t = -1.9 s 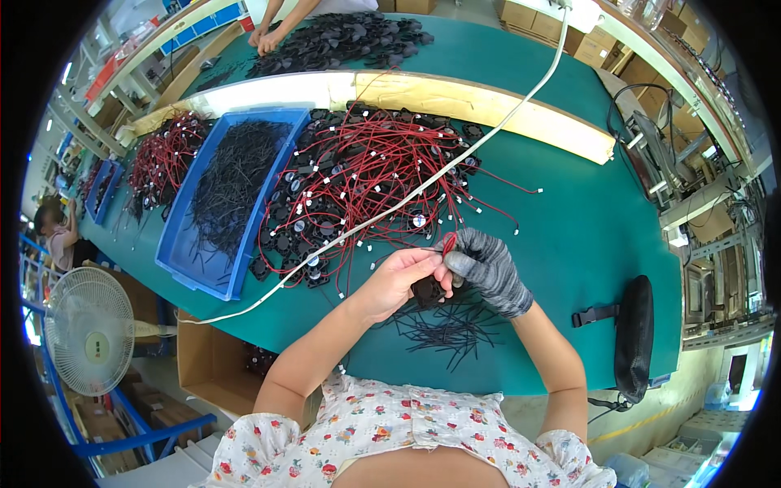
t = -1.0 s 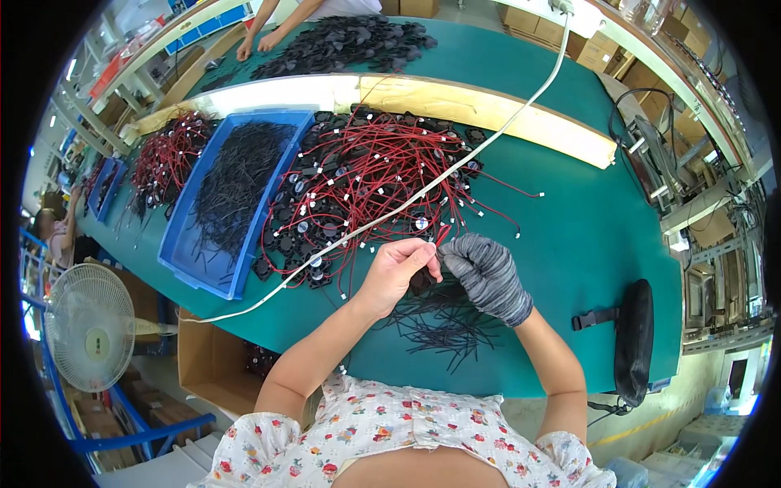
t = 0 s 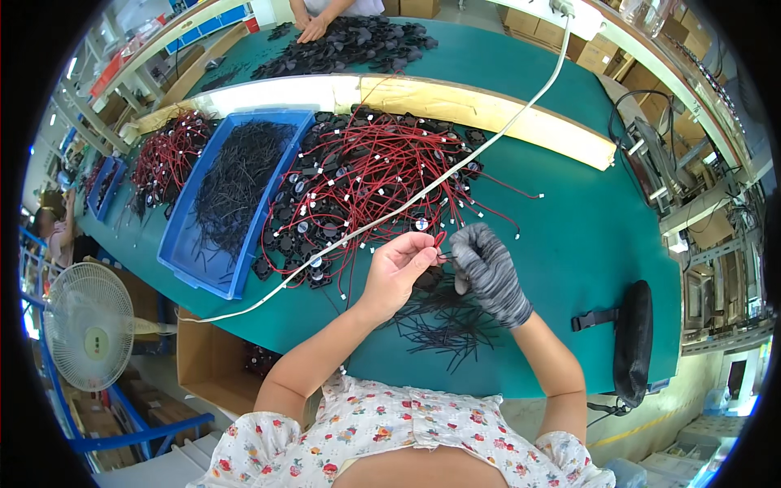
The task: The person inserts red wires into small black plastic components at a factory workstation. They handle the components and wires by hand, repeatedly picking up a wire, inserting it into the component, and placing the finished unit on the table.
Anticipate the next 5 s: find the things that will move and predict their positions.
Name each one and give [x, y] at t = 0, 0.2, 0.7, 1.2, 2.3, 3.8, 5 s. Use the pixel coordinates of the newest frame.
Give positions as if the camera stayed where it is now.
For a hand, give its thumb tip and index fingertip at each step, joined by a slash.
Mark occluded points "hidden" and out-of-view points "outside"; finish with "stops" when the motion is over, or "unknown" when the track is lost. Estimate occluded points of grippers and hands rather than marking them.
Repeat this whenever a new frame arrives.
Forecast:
black component with red wire: [428, 273] [418, 266] [428, 282] [419, 254] [419, 281] [268, 364] hidden
black component with red wire: hidden hidden hidden hidden hidden [467, 210] [477, 260]
left hand: [434, 253]/[437, 248] [436, 261]/[438, 256] [442, 264]/[441, 268] [431, 249]/[431, 245] [415, 265]/[417, 274] [272, 367]/[271, 366] [484, 274]/[494, 243]
right hand: [457, 248]/[453, 258] [456, 249]/[447, 277] [446, 276]/[452, 271] [461, 240]/[448, 260] [441, 282]/[431, 269] [462, 222]/[470, 221] [545, 280]/[509, 200]

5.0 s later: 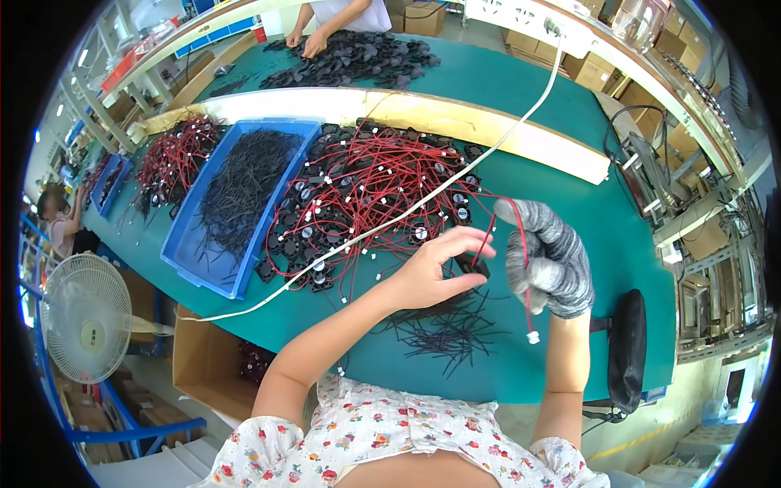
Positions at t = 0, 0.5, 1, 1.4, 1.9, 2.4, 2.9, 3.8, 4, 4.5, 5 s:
black component with red wire: [472, 264] [457, 283] [457, 291] [452, 291] [444, 284] [444, 298] [443, 292] [438, 294] stops
left hand: [479, 279]/[488, 249] [475, 280]/[485, 277] [466, 272]/[475, 288] [462, 268]/[473, 280] [449, 259]/[462, 270] [454, 276]/[468, 295] [451, 270]/[469, 279] [443, 267]/[456, 279] [440, 264]/[448, 279] [440, 251]/[454, 281] [446, 259]/[457, 283]
right hand: [535, 276]/[502, 206] [484, 245]/[491, 190] [483, 238]/[496, 187] [490, 215]/[487, 204] [452, 240]/[446, 244] [466, 267]/[457, 254] [466, 240]/[454, 230] [464, 258]/[445, 233] [464, 259]/[444, 236] stops

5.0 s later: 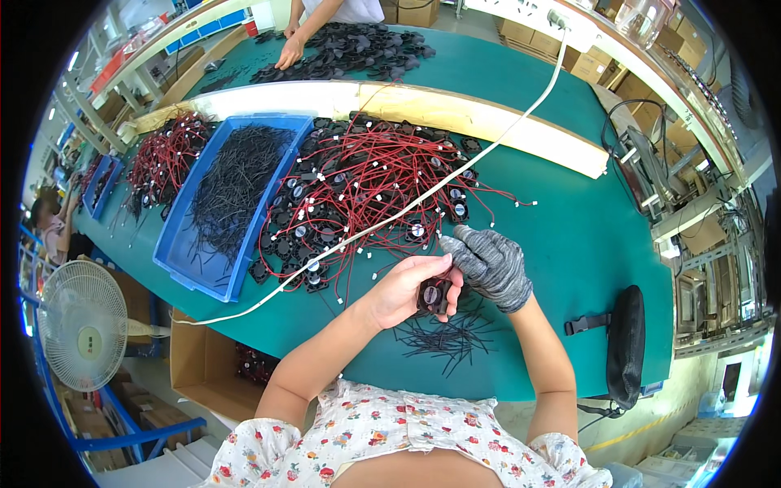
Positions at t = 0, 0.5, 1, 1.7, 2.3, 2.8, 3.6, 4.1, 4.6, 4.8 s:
black component with red wire: [433, 295] [438, 295] [453, 281] [454, 284] [442, 310] [432, 307] [426, 263] [426, 276] [429, 306] [428, 303]
left hand: [445, 259]/[457, 283] [449, 269]/[460, 287] [455, 279]/[453, 287] [453, 281]/[458, 287] [464, 283]/[463, 306] [442, 280]/[439, 302] [425, 259]/[426, 275] [431, 261]/[433, 277] [439, 271]/[438, 291] [437, 269]/[441, 287]
right hand: [462, 262]/[442, 240] [466, 255]/[450, 234] [474, 249]/[467, 256] [469, 251]/[467, 253] [468, 264]/[464, 262] [447, 268]/[446, 259] [442, 289]/[443, 285] [466, 266]/[463, 259] [451, 268]/[445, 269] [448, 266]/[441, 268]

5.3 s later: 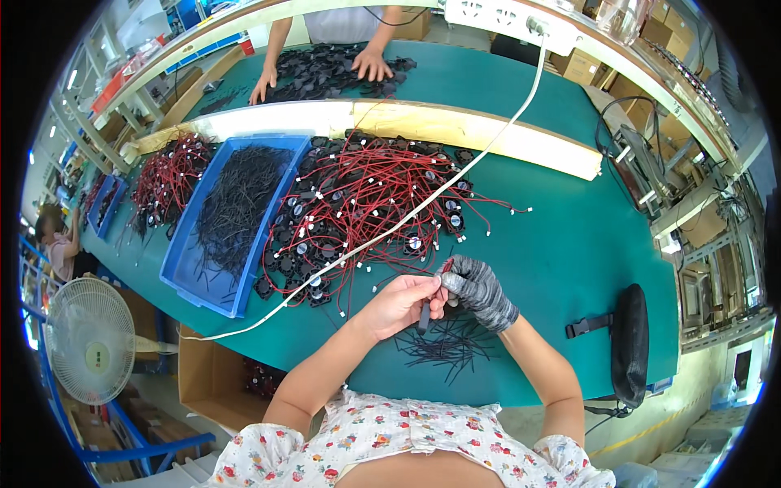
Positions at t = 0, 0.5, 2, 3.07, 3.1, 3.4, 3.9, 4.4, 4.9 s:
black component with red wire: [425, 315] [424, 304] [424, 290] [426, 285] [425, 285] [425, 285] [415, 308] [418, 314] [405, 316]
left hand: [434, 278]/[442, 297] [435, 271]/[440, 288] [432, 277]/[438, 272] [441, 279]/[444, 274] [441, 280]/[444, 274] [442, 279]/[442, 277] [439, 277]/[437, 287] [445, 280]/[445, 291] [438, 282]/[439, 296]
right hand: [443, 275]/[439, 282] [450, 279]/[448, 276] [457, 269]/[441, 290] [456, 276]/[448, 286] [457, 276]/[448, 286] [448, 281]/[451, 283] [457, 289]/[448, 275] [461, 283]/[449, 268] [454, 290]/[444, 275]

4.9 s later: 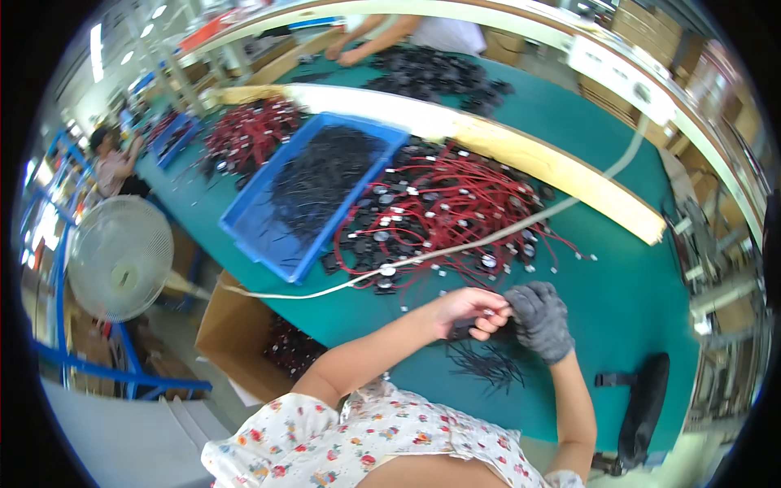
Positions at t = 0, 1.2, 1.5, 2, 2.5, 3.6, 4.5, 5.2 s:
black component with red wire: [465, 326] [475, 345] [479, 345] [302, 336] hidden hidden hidden hidden
black component with red wire: [528, 250] [528, 250] [528, 250] [528, 250] [533, 255] [530, 324] [518, 331] [522, 329]
black twist tie: [508, 307] [507, 327] [506, 327] hidden hidden hidden hidden hidden
left hand: [505, 303]/[503, 315] [505, 325]/[510, 343] [501, 322]/[510, 340] [315, 344]/[313, 339] [288, 466]/[348, 473] [533, 321]/[535, 324] [521, 327]/[534, 326] [524, 325]/[535, 326]
right hand: [515, 314]/[511, 297] [512, 315]/[513, 320] [518, 309]/[514, 321] [548, 272]/[553, 272] [526, 268]/[535, 244] [567, 284]/[555, 278] [576, 278]/[577, 266] unknown

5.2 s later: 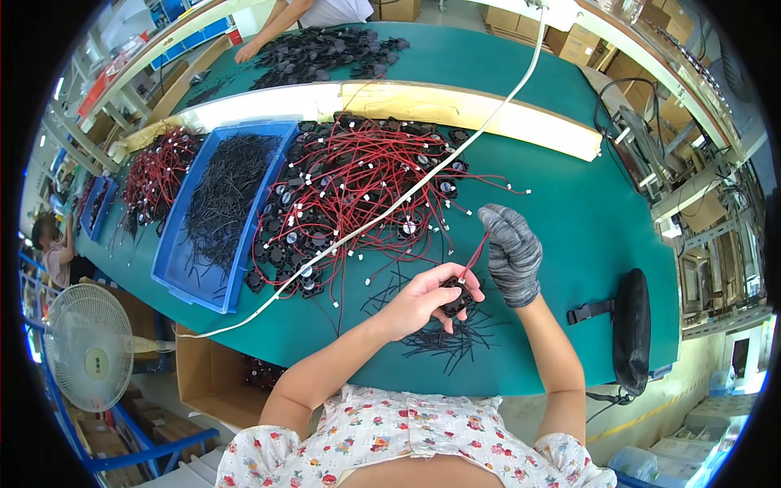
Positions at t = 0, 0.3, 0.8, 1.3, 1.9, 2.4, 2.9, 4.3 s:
black component with red wire: [455, 296] [452, 301] [446, 302] [441, 293] [432, 301] [435, 302] [437, 305] [451, 321]
left hand: [461, 289]/[475, 284] [461, 278]/[471, 290] [456, 279]/[461, 296] [444, 265]/[453, 279] [445, 274]/[446, 288] [444, 265]/[446, 290] [448, 266]/[446, 294] [463, 288]/[455, 310]

